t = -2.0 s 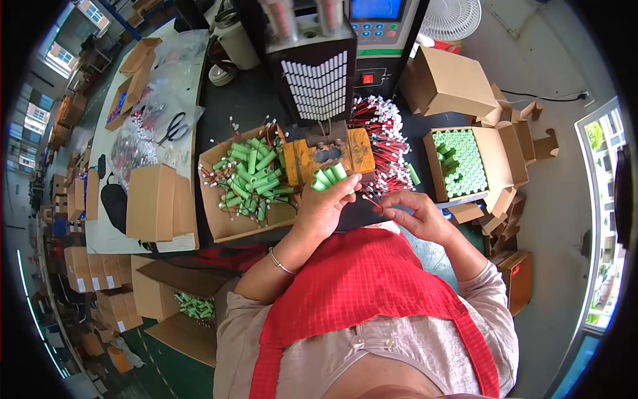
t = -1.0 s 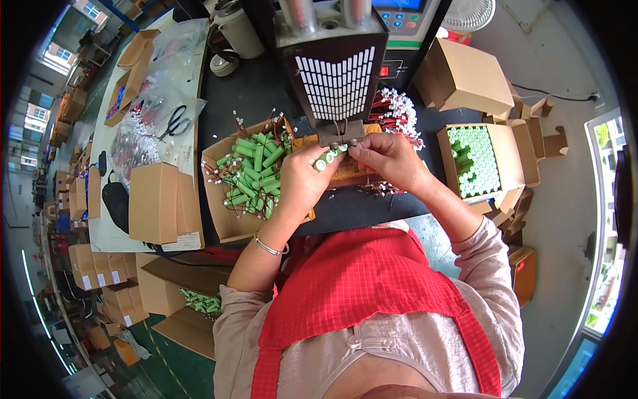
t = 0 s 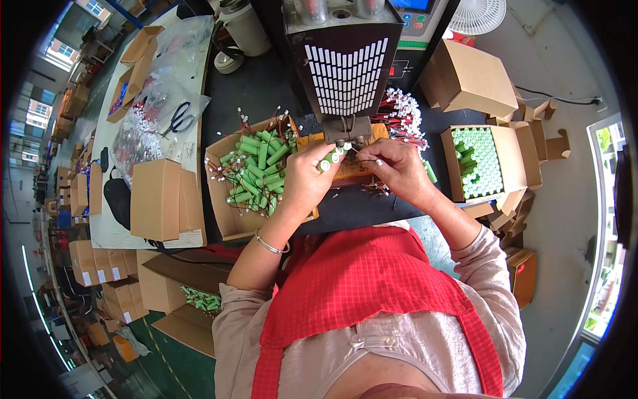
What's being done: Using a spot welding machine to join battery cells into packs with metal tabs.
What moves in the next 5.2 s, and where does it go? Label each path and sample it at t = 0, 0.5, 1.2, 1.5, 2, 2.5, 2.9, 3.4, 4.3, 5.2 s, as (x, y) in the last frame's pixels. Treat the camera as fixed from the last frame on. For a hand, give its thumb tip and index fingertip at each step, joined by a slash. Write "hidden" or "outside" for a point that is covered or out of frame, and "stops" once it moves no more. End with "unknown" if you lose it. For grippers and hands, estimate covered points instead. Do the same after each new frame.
bunch of green battery cells: (334, 157) (302, 150) (291, 173) (301, 170) (340, 172) (335, 162) (339, 153) (325, 162) (338, 153) (294, 179)
red and black lead wire with white connector: hidden hidden hidden (409, 134) (412, 177) (369, 152) (361, 145) (368, 173) (360, 146) hidden
left hand: (342, 157)/(336, 146) (314, 150)/(309, 136) (314, 173)/(309, 158) (324, 170)/(322, 156) (361, 176)/(357, 157) (352, 164)/(345, 149) (348, 156)/(343, 145) (341, 170)/(342, 155) (348, 153)/(344, 144) (316, 179)/(313, 159)
right hand: (366, 161)/(363, 155) (391, 154)/(391, 148) (405, 160)/(412, 152) (418, 136)/(420, 136) (423, 180)/(421, 179) (382, 158)/(381, 160) (368, 150)/(367, 151) (381, 173)/(376, 170) (365, 148)/(363, 152) (445, 143)/(447, 139)

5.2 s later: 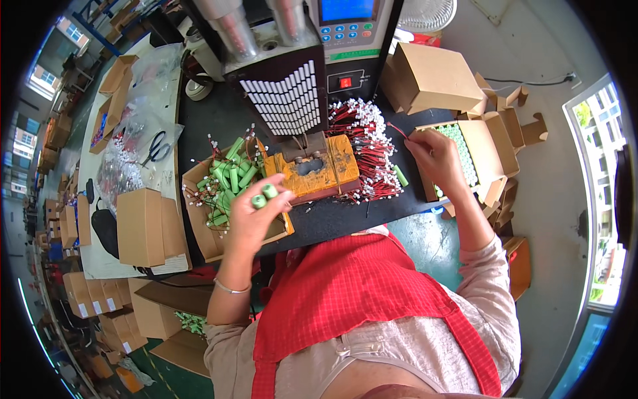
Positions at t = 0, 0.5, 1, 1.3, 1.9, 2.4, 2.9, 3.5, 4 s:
bunch of green battery cells: (264, 197) (313, 184) (306, 168) (307, 166) (297, 176) (304, 170) (241, 179) (284, 188) (325, 179)
red and black lead wire with white connector: (398, 131) (345, 195) (326, 164) (325, 160) (349, 175) (336, 170) hidden hidden hidden
red and black lead wire with white connector: hidden hidden hidden hidden hidden hidden hidden (405, 140) (346, 195)
left hand: (285, 195)/(281, 176) (332, 185)/(330, 171) (317, 170)/(311, 160) (315, 166)/(309, 159) (312, 177)/(305, 164) (314, 168)/(309, 159) (260, 167)/(241, 146) (296, 194)/(294, 174) (335, 186)/(333, 169)
right hand: (410, 146)/(412, 141) (355, 206)/(354, 199) (335, 168)/(336, 170) (335, 169)/(334, 168) (346, 176)/(348, 170) (334, 171)/(334, 165) (359, 171)/(358, 165) (417, 154)/(418, 153) (356, 199)/(353, 196)

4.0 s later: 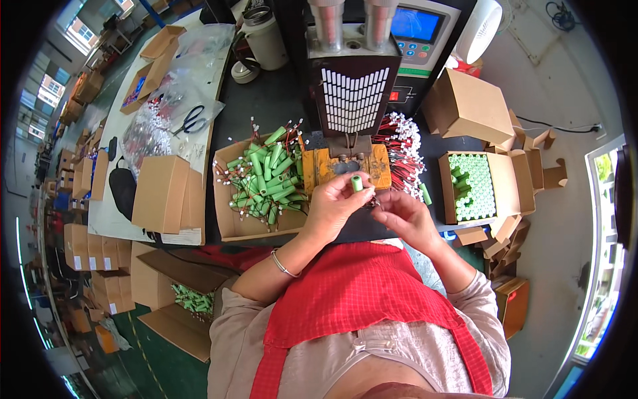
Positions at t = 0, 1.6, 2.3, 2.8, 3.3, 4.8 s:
bunch of green battery cells: (357, 184) (346, 166) hidden hidden hidden hidden
red and black lead wire with white connector: (374, 202) (357, 166) hidden hidden hidden hidden
left hand: (365, 192)/(366, 175) (341, 172)/(339, 162) (282, 172)/(275, 156) (300, 189)/(300, 178) (416, 212)/(423, 204) (360, 191)/(365, 176)
right hand: (382, 208)/(380, 204) (361, 172)/(362, 172) (455, 181)/(456, 166) (457, 181)/(452, 164) (456, 179)/(455, 170) (419, 183)/(419, 183)

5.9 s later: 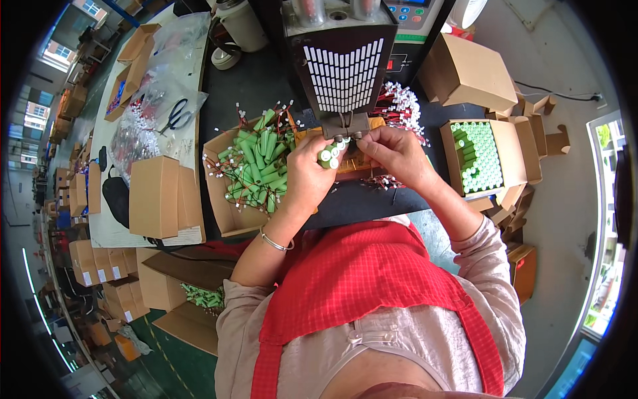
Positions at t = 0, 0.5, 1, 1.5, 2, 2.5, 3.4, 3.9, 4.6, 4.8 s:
bunch of green battery cells: (333, 153) (324, 175) (313, 168) (331, 154) (324, 155) (246, 168) (333, 162) (337, 150) stops
red and black lead wire with white connector: (359, 139) (342, 195) (378, 168) (366, 156) (354, 145) hidden hidden hidden hidden hidden
red and black lead wire with white connector: hidden hidden hidden hidden hidden (421, 138) (366, 154) (359, 145) (360, 149) (358, 144)
left hand: (343, 150)/(338, 139) (330, 171)/(337, 162) (325, 170)/(331, 156) (341, 153)/(337, 142) (336, 153)/(327, 143) (266, 159)/(261, 146) (353, 164)/(349, 148) (347, 152)/(343, 142) stops
right hand: (363, 143)/(362, 148) (357, 198)/(352, 189) (382, 171)/(379, 163) (365, 153)/(361, 141) (369, 152)/(365, 138) (433, 143)/(429, 140) (375, 168)/(373, 170) (362, 147)/(362, 151) (361, 151)/(360, 152) (365, 155)/(362, 153)

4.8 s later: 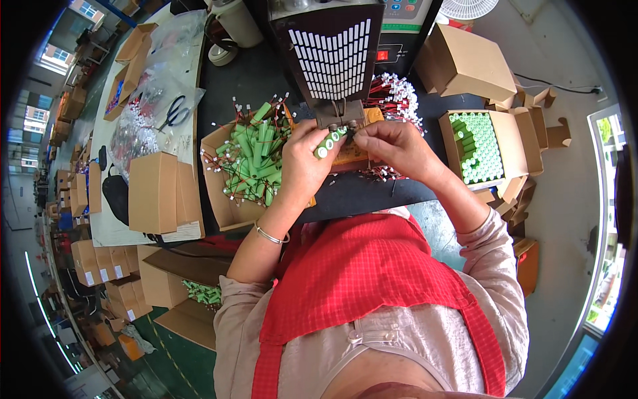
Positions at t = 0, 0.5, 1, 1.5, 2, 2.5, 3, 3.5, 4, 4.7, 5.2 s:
bunch of green battery cells: (331, 141) (314, 152) (331, 142) (282, 142) (281, 166) (320, 166) (344, 163) (317, 155) (322, 165) (335, 139) (325, 149)
red and black lead wire with white connector: (355, 135) (359, 180) (359, 136) hidden hidden hidden hidden hidden hidden hidden hidden
red and black lead wire with white connector: hidden hidden hidden hidden hidden (426, 124) (395, 190) (348, 189) (351, 208) (355, 130) (369, 160)
left hand: (342, 140)/(335, 134) (334, 160)/(330, 142) (340, 142)/(336, 132) (295, 140)/(286, 123) (300, 163)/(299, 149) (338, 163)/(339, 151) (366, 165)/(363, 148) (337, 152)/(337, 140) (342, 166)/(337, 149) (344, 140)/(339, 131) (336, 155)/(336, 144)
right hand: (361, 146)/(359, 144) (369, 180)/(365, 174) (357, 141)/(355, 142) (392, 126)/(391, 119) (411, 121)/(415, 123) (432, 128)/(435, 131) (403, 194)/(403, 181) (377, 212)/(362, 203) (362, 210)/(359, 205) (359, 132)/(360, 145) (374, 159)/(368, 160)

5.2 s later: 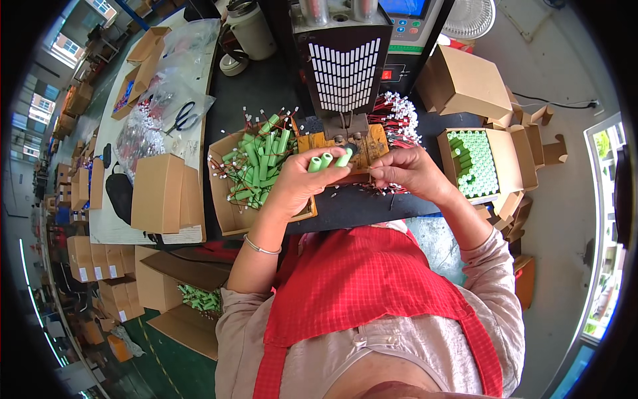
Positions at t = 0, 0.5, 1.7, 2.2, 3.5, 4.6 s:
bunch of green battery cells: (328, 161) (334, 152) (313, 174) (343, 172) (331, 152) (250, 162)
red and black lead wire with white connector: (370, 173) (354, 145) hidden hidden hidden hidden
red and black lead wire with white connector: hidden hidden (435, 133) (375, 186) (357, 147) hidden
left hand: (338, 167)/(339, 156) (342, 155)/(338, 144) (334, 177)/(331, 157) (362, 172)/(360, 159) (341, 159)/(336, 147) (258, 158)/(250, 138)
right hand: (375, 171)/(369, 172) (357, 146)/(355, 159) (444, 159)/(444, 158) (379, 188)/(375, 183) (366, 146)/(365, 154) (409, 164)/(414, 160)

